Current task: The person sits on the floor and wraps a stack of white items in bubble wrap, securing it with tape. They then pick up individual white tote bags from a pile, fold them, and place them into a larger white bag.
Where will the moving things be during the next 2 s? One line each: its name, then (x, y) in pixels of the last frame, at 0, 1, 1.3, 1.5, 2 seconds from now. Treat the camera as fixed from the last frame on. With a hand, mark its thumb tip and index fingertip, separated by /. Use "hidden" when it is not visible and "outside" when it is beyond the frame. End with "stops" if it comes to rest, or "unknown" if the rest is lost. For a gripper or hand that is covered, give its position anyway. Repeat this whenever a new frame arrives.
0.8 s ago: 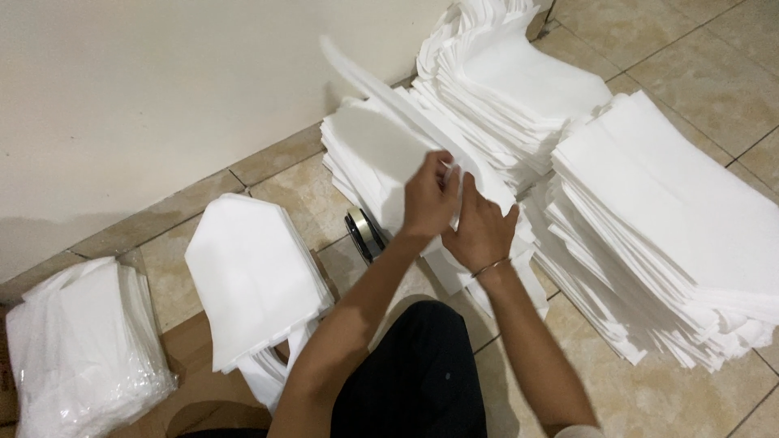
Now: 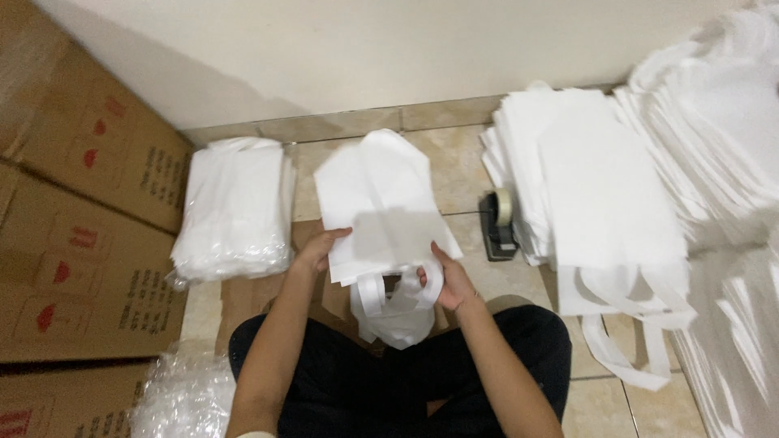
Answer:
left hand: (353, 234)/(337, 217) (353, 233)/(345, 215) (375, 224)/(369, 208) (428, 245)/(424, 229) (557, 242)/(542, 242)
right hand: (426, 244)/(426, 256) (413, 309)/(419, 310) (483, 281)/(497, 269) (542, 268)/(572, 240) (550, 268)/(566, 240)

